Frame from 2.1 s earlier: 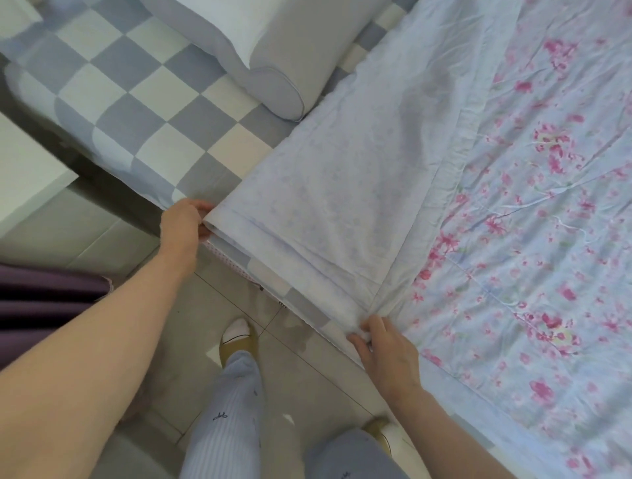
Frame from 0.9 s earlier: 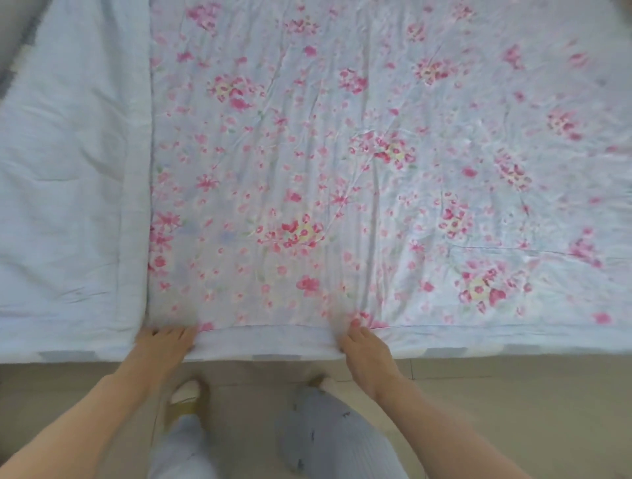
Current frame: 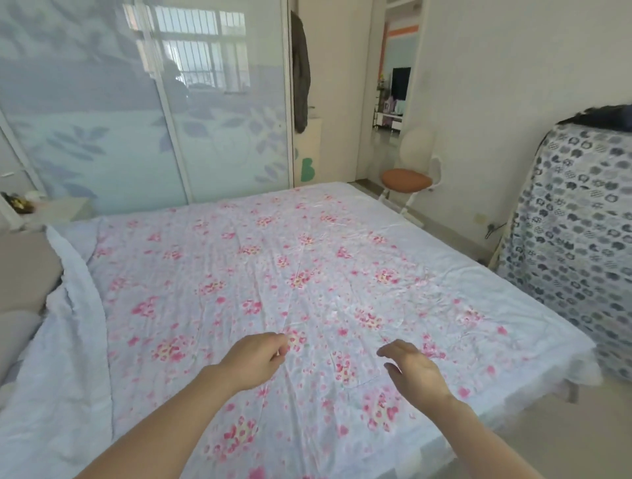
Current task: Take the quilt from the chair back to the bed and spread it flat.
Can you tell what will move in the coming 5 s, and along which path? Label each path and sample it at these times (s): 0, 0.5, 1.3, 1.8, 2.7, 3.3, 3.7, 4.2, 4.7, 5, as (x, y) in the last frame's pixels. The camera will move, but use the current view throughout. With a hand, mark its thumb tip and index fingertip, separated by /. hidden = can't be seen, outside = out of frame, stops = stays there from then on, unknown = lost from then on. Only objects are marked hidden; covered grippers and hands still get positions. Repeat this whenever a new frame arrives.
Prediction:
left hand: (283, 347)/(283, 352) (531, 320)/(531, 325) (620, 244)/(620, 247) (596, 222)/(594, 225) (472, 170)/(470, 172) (420, 149)/(419, 152) (384, 146)/(383, 148) (345, 139)/(345, 142) (316, 135)/(314, 138) (308, 130)/(307, 132)
right hand: (387, 356)/(375, 344) (629, 332)/(610, 321) outside outside/(625, 224) (482, 172)/(477, 170) (426, 152)/(422, 151) (392, 148)/(388, 149) (352, 140)/(349, 140) (318, 135)/(316, 135) (307, 131)/(306, 131)

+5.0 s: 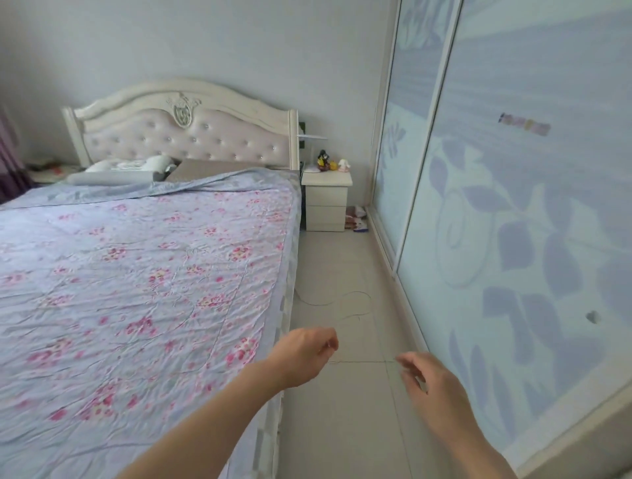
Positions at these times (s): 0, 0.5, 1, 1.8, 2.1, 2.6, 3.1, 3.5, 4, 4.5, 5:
pink floral quilt: (109, 262) (109, 262) (109, 262) (109, 262) (109, 262) (109, 262) (109, 262) (208, 170) (194, 184) (230, 195) (231, 195)
left hand: (330, 339)/(333, 341) (303, 273)/(307, 277) (311, 207)/(313, 210) (290, 163)/(292, 165) (276, 148)/(276, 151) (259, 147)/(260, 150) (241, 170)/(239, 172) (237, 173)/(237, 174) (231, 183)/(232, 185) (264, 206)/(263, 208) (276, 208)/(273, 204)
right hand: (402, 371)/(390, 359) (360, 274)/(351, 269) (351, 206)/(345, 202) (315, 164)/(310, 162) (298, 149)/(295, 148) (279, 149)/(276, 150) (269, 171)/(266, 171) (266, 170)/(261, 169) (267, 175)/(257, 174) (290, 193)/(289, 194) (294, 195)/(296, 194)

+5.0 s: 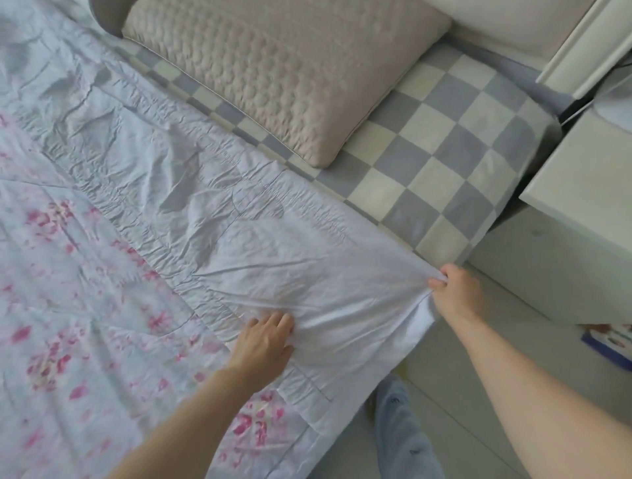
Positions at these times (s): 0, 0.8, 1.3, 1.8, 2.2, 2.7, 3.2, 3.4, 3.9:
pink floral quilt: (128, 267) (174, 298) (106, 284) outside outside outside (126, 319) (152, 330) (41, 274)
left hand: (294, 356)/(291, 337) (325, 460)/(333, 428) (369, 393)/(351, 380) (116, 237)/(122, 244) (87, 264)/(97, 254) (226, 222)/(214, 217) (301, 288)/(277, 271) (344, 382)/(342, 343) (207, 202)/(192, 183)
right hand: (435, 277)/(441, 285) (426, 284)/(442, 276) (450, 289)/(450, 283) (284, 145)/(269, 131) (260, 142)/(251, 124) (232, 205)/(226, 184) (303, 279)/(287, 261) (412, 327)/(379, 328) (211, 204)/(214, 195)

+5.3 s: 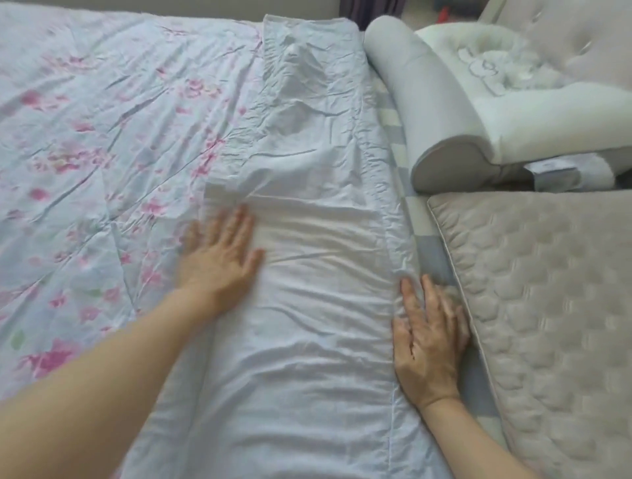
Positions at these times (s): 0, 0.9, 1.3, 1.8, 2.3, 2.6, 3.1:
pink floral quilt: (138, 207) (211, 147) (199, 153) (101, 254) outside hidden hidden
left hand: (260, 243)/(247, 208) (393, 161)/(374, 164) (407, 192)/(389, 180) (262, 324)/(246, 280) outside unknown
right hand: (403, 312)/(408, 276) (399, 306)/(399, 280) (400, 303)/(401, 279) (391, 321)/(403, 281) outside unknown

